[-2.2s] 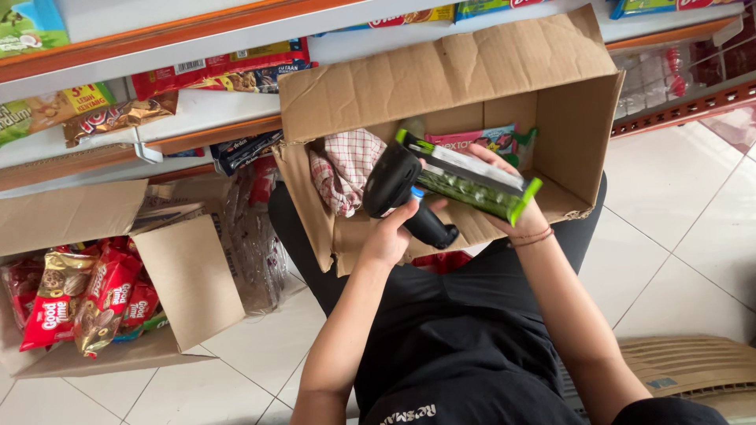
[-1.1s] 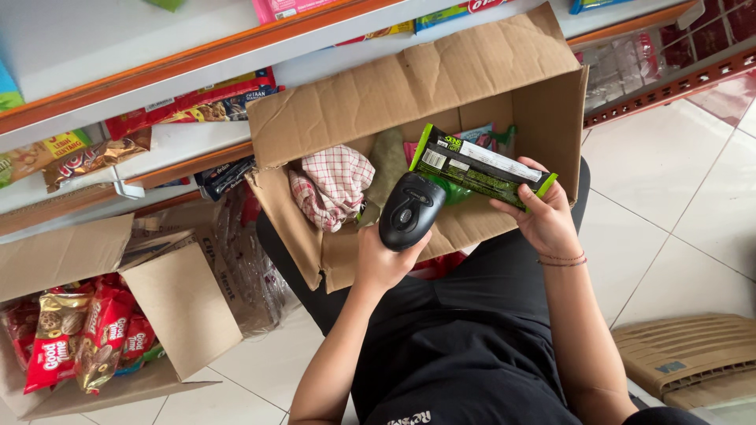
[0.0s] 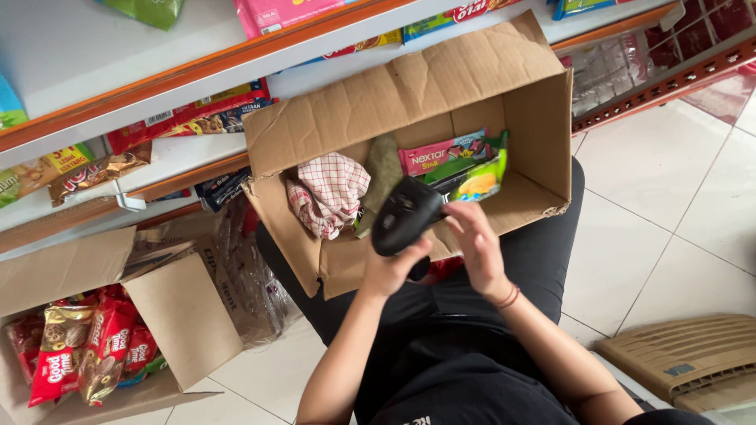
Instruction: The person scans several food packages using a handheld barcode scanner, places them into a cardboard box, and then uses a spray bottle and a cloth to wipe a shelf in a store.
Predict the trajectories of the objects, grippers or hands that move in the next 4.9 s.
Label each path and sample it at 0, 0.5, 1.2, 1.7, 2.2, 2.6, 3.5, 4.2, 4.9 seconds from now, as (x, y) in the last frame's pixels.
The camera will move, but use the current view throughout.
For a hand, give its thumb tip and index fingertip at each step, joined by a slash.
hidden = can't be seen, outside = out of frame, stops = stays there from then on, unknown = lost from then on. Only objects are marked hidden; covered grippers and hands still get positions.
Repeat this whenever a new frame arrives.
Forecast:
black handheld barcode scanner: (405, 218) (425, 211) (641, 75) outside outside outside (542, 88) (356, 188) (333, 198)
black and green Nextar packet: (463, 181) (498, 186) (752, 10) outside outside outside outside hidden hidden
left hand: (432, 246)/(427, 231) (444, 240)/(439, 215) (650, 126)/(657, 57) outside outside (742, 0)/outside (574, 116)/(553, 84) (360, 203)/(344, 181) (347, 217)/(342, 207)
right hand: (482, 237)/(450, 207) (540, 186)/(541, 165) outside outside outside outside outside (454, 177)/(452, 156) (386, 174)/(380, 158)

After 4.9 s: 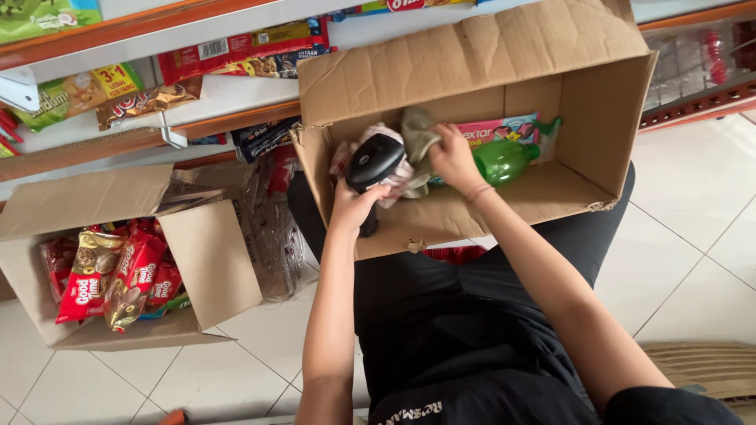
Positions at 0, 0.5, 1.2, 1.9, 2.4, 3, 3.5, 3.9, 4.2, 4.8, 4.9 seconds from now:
black handheld barcode scanner: (374, 164) (422, 167) (388, 154) (396, 158) (405, 163) (444, 201) (469, 211) (468, 204) (460, 197) (709, 107) outside
black and green Nextar packet: hidden hidden (426, 180) (443, 165) (475, 156) (518, 163) (520, 161) (517, 150) (544, 176) outside outside
red and white checked cloth: (376, 169) (490, 157) (541, 154) stops
olive green cloth: (418, 139) (524, 119) (526, 113) (526, 113) (526, 113) (526, 113) (526, 113) (526, 113) (526, 113) hidden hidden
left hand: (387, 186)/(383, 175) (432, 198)/(422, 163) (399, 175)/(396, 173) (407, 183)/(403, 176) (427, 181)/(419, 153) (458, 215)/(449, 208) (485, 230)/(478, 200) (495, 237)/(488, 205) (485, 229)/(484, 190) (719, 152)/(742, 55) outside
right hand: (428, 148)/(424, 131) (524, 140)/(532, 125) (450, 177)/(438, 157) (462, 175)/(458, 167) (561, 171)/(527, 142) (563, 187)/(571, 161) (540, 201)/(560, 173) (527, 220)/(511, 175) (579, 179)/(584, 148) outside outside

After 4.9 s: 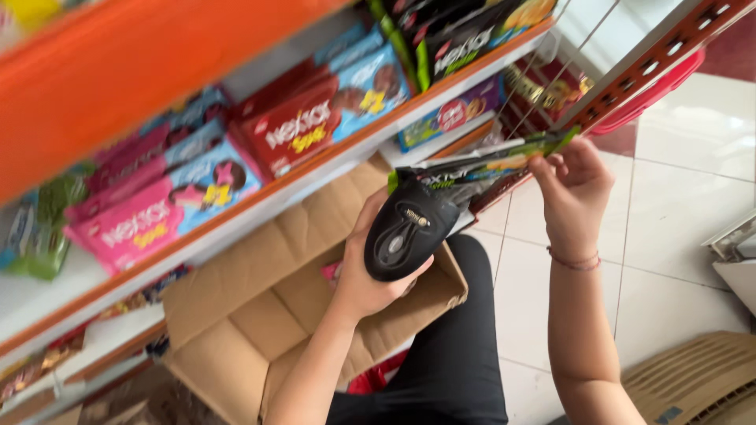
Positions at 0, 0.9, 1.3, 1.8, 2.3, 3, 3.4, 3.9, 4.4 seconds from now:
black handheld barcode scanner: (409, 229) (452, 117) (453, 118) (451, 118) (399, 264) (291, 317) (281, 326) (241, 340) (259, 323)
black and green Nextar packet: (484, 165) (496, 42) (490, 40) (491, 46) (482, 48) hidden hidden hidden hidden
red and white checked cloth: (377, 270) (377, 270) (377, 270) (377, 270) (358, 274) (327, 281) (260, 360) (230, 385) (167, 410)
olive green cloth: hidden hidden hidden hidden hidden (346, 242) (290, 297) (277, 317) (271, 314)
left hand: (431, 255)/(408, 191) (473, 141)/(464, 106) (470, 139)/(464, 103) (463, 139)/(457, 103) (402, 283)/(396, 246) (306, 333)/(294, 324) (300, 340)/(295, 322) (268, 351)/(257, 340) (283, 334)/(260, 319)
right hand: (532, 157)/(543, 147) (538, 28)/outside (533, 28)/(552, 0) (535, 27)/(543, 12) (527, 82)/(568, 43) (358, 264)/(356, 236) (318, 325)/(297, 292) (321, 297)/(306, 280) (318, 283)/(313, 284)

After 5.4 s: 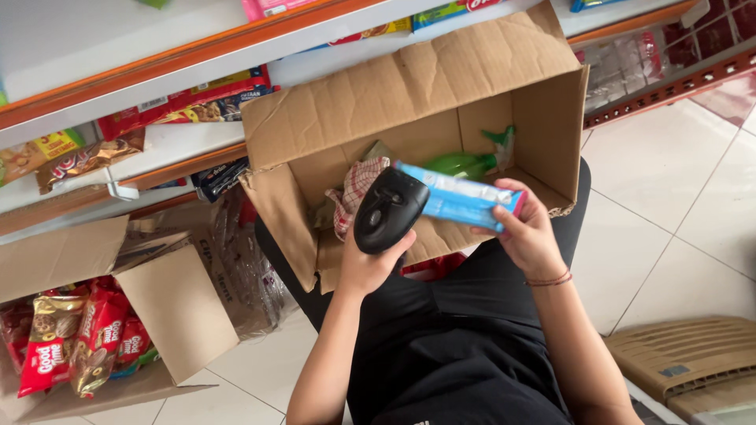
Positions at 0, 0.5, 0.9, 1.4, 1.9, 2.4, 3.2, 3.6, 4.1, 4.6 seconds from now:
black handheld barcode scanner: (389, 210) (399, 227) (426, 247) (377, 226) (327, 178) (318, 36) (318, 22) (320, 26) (331, 44) (357, 200)
pink and blue Nextar packet: (458, 198) (472, 192) (462, 196) (443, 194) (419, 103) outside outside outside outside outside
left hand: (411, 235)/(401, 206) (414, 244)/(409, 234) (441, 269)/(432, 230) (405, 253)/(396, 227) (370, 201)/(315, 122) (351, 81)/(323, 28) (343, 67)/(312, 6) (346, 69)/(316, 8) (349, 90)/(315, 16) (379, 216)/(362, 197)
right hand: (497, 208)/(494, 183) (515, 202)/(517, 182) (484, 222)/(490, 194) (465, 209)/(475, 173) (492, 98)/(503, 78) outside outside outside outside (397, 178)/(410, 122)

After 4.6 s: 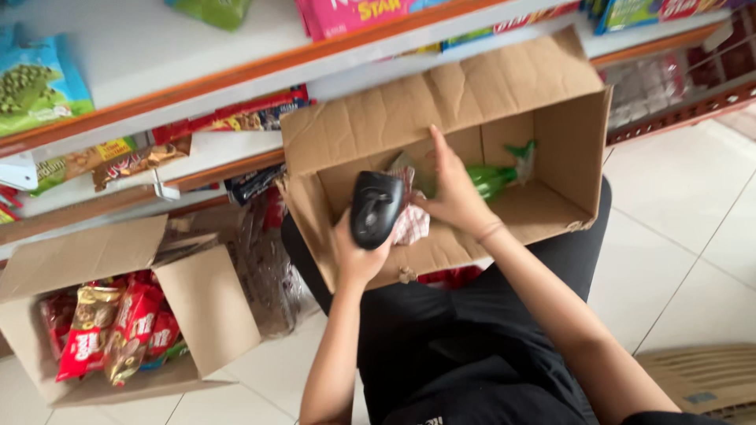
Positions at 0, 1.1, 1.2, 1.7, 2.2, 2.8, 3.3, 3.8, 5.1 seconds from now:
black handheld barcode scanner: (374, 209) (362, 209) (348, 226) (187, 349) (92, 309) (123, 284) (116, 280) stops
red and white checked cloth: (408, 217) (388, 220) (376, 229) (193, 308) (56, 300) (86, 275) stops
olive green cloth: (404, 165) (346, 186) (328, 214) (195, 273) (68, 330) (93, 312) (108, 320) stops
green spray bottle: (489, 179) (489, 179) (489, 179) (489, 179) (489, 179) (489, 179) (489, 179) (489, 179) (368, 245)
left hand: (395, 225)/(379, 206) (385, 225)/(362, 208) (376, 239)/(335, 203) (218, 327)/(202, 317) (115, 308)/(60, 352) (169, 307)/(133, 301) (168, 318)/(126, 313) (353, 234)/(340, 215) (327, 256)/(345, 241)
right hand: (414, 190)/(428, 137) (418, 205)/(403, 185) (414, 192)/(393, 180) (207, 282)/(199, 249) (137, 298)/(118, 275) (150, 307)/(116, 288) (162, 303)/(123, 276) (414, 212)/(412, 184) (380, 269)/(378, 202)

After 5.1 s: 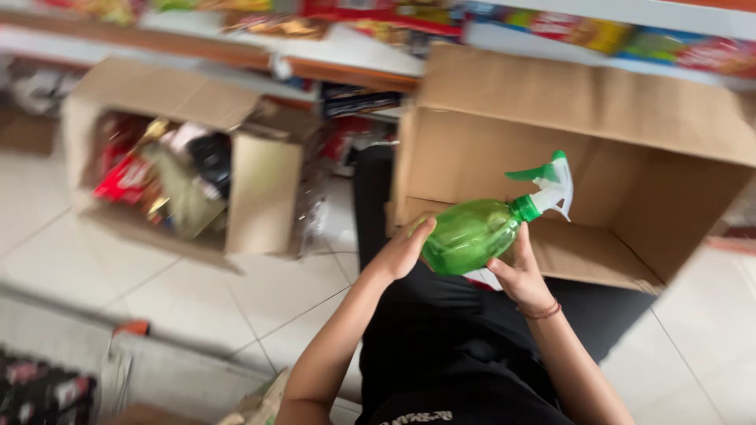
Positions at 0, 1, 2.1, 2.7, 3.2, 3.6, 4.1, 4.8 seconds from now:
green spray bottle: (478, 233) (165, 157) (150, 146) stops
open brown cardboard box: (567, 177) (567, 177) (567, 177) (525, 177) (537, 181) (530, 190) (481, 177) (495, 199)
left hand: (433, 222)/(447, 219) (180, 178)/(119, 182) (353, 179)/(325, 155) (398, 180)/(397, 162) (400, 185)/(400, 163) (366, 189)/(365, 174) (308, 190)/(303, 183) (267, 172)/(257, 179)
right hand: (483, 260)/(507, 198) (220, 190)/(184, 150) (368, 190)/(361, 157) (653, 234)/(707, 227) (674, 242)/(689, 238) (693, 257)/(705, 257) (666, 221)/(678, 220) (697, 226)/(709, 223)

